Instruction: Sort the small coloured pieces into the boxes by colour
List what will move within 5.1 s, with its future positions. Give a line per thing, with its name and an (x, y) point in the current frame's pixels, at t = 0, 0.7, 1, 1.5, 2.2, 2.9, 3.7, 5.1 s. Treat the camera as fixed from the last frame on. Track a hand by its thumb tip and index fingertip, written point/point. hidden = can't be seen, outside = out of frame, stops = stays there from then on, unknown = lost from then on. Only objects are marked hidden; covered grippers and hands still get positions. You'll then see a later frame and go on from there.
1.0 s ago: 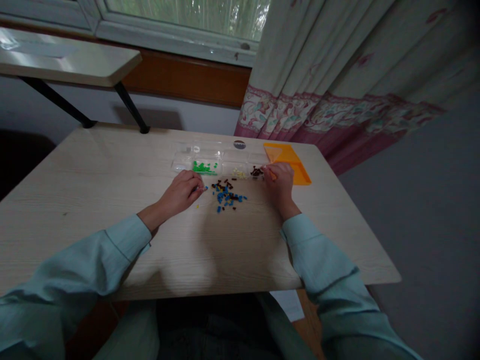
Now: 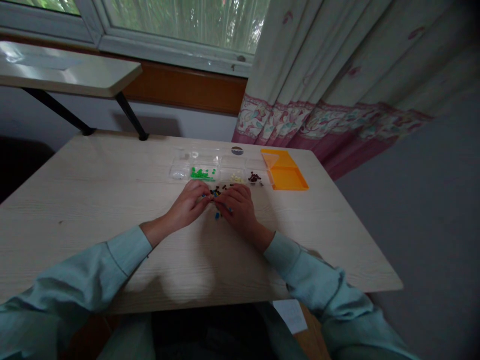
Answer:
small yellow piece: (212, 198) (244, 178) (264, 171) hidden hidden hidden hidden hidden
left hand: (212, 197)/(211, 199) (211, 198)/(212, 197) (210, 198)/(213, 197) (210, 199)/(213, 196) (211, 201)/(215, 193) (217, 220)/(223, 213) (218, 220)/(219, 217) (216, 215)/(216, 215)
right hand: (215, 203)/(213, 201) (246, 179)/(245, 179) (267, 172)/(264, 173) (264, 173)/(262, 174) (262, 174)/(259, 175) (242, 186)/(242, 187) (242, 186)/(240, 187) (225, 203)/(222, 203)

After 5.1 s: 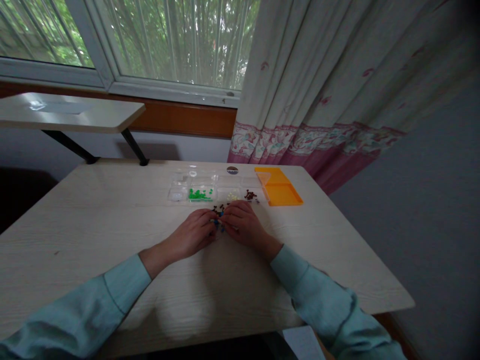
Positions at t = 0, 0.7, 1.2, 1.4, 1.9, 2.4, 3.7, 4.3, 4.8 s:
small yellow piece: (217, 220) (212, 219) (206, 218) (207, 220) (226, 206) (254, 192) hidden hidden hidden
left hand: (214, 236)/(215, 235) (210, 221)/(207, 219) (206, 217)/(208, 210) (207, 218)/(209, 209) (206, 219)/(211, 206) (205, 221)/(211, 207) (214, 235)/(216, 228) (206, 227)/(215, 225) (207, 224)/(212, 221)
right hand: (222, 222)/(220, 223) (219, 225)/(212, 219) (209, 225)/(208, 222) (210, 225)/(209, 222) (228, 209)/(226, 207) (256, 192)/(253, 193) (250, 195)/(248, 195) stops

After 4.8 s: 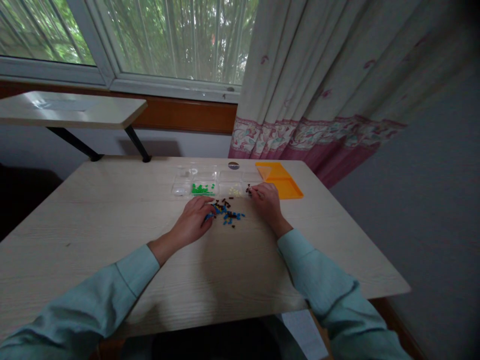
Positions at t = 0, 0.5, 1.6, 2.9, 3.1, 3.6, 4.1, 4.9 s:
small yellow piece: hidden hidden hidden (198, 228) (198, 228) (205, 219) (213, 210) (219, 209)
left hand: (210, 218)/(215, 215) (212, 219)/(215, 215) (212, 210)/(213, 212) (154, 266)/(151, 261) (163, 258)/(164, 257) (212, 221)/(206, 227) (216, 212)/(206, 221) (216, 206)/(213, 219)
right hand: (251, 190)/(250, 191) (251, 190)/(250, 191) (218, 217)/(213, 210) (234, 201)/(232, 201) (234, 200)/(232, 202) (232, 202)/(232, 202) (226, 209)/(223, 206) (224, 212)/(219, 210)

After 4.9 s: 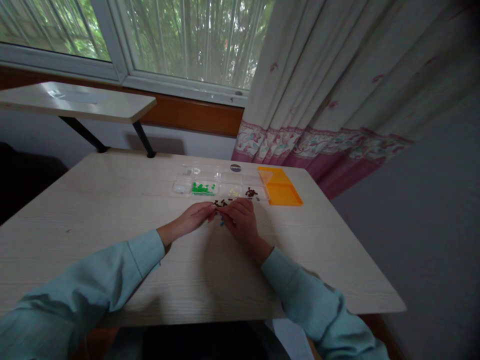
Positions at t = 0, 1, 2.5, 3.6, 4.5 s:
small yellow piece: (217, 209) (259, 189) hidden hidden hidden
left hand: (214, 206)/(210, 218) (209, 199)/(206, 211) (216, 217)/(217, 213) (215, 205)/(215, 208) (213, 201)/(213, 209)
right hand: (222, 212)/(217, 210) (263, 189)/(260, 189) (243, 196)/(241, 198) (219, 211)/(216, 205) (261, 191)/(259, 192)

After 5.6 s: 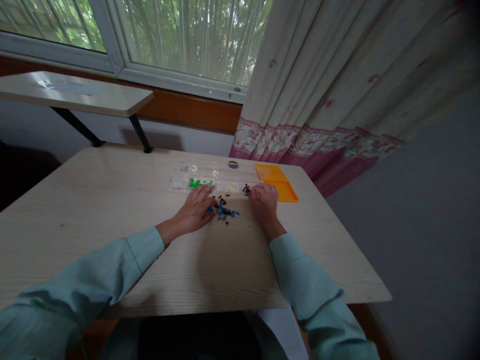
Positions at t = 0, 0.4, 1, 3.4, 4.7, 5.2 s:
left hand: (214, 213)/(217, 206) (215, 213)/(215, 209) (211, 209)/(215, 209) (212, 203)/(211, 204) (206, 195)/(210, 194) (207, 202)/(211, 200)

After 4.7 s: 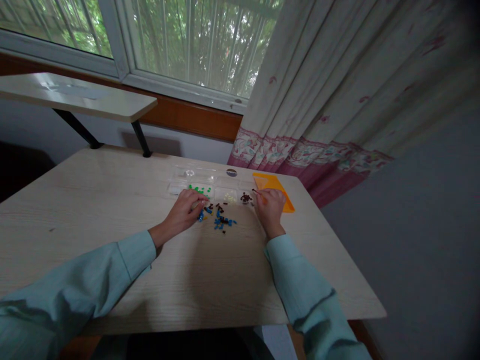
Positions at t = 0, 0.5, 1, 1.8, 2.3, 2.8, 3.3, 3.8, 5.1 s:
small yellow piece: hidden hidden hidden hidden hidden (207, 210) (208, 213) (209, 213) (228, 200)
left hand: (204, 202)/(207, 201) (204, 208)/(209, 207) (209, 216)/(213, 205) (209, 217)/(209, 214) (208, 216)/(207, 213) (208, 209)/(206, 209) (210, 208)/(205, 213) (210, 209)/(204, 216) (209, 209)/(211, 214)
right hand: (257, 193)/(256, 192) (254, 195)/(253, 196) (253, 194)/(251, 197) (252, 194)/(249, 198) (252, 194)/(249, 198) (242, 198)/(240, 199) (210, 218)/(208, 213) (210, 218)/(208, 215) (232, 201)/(231, 202)

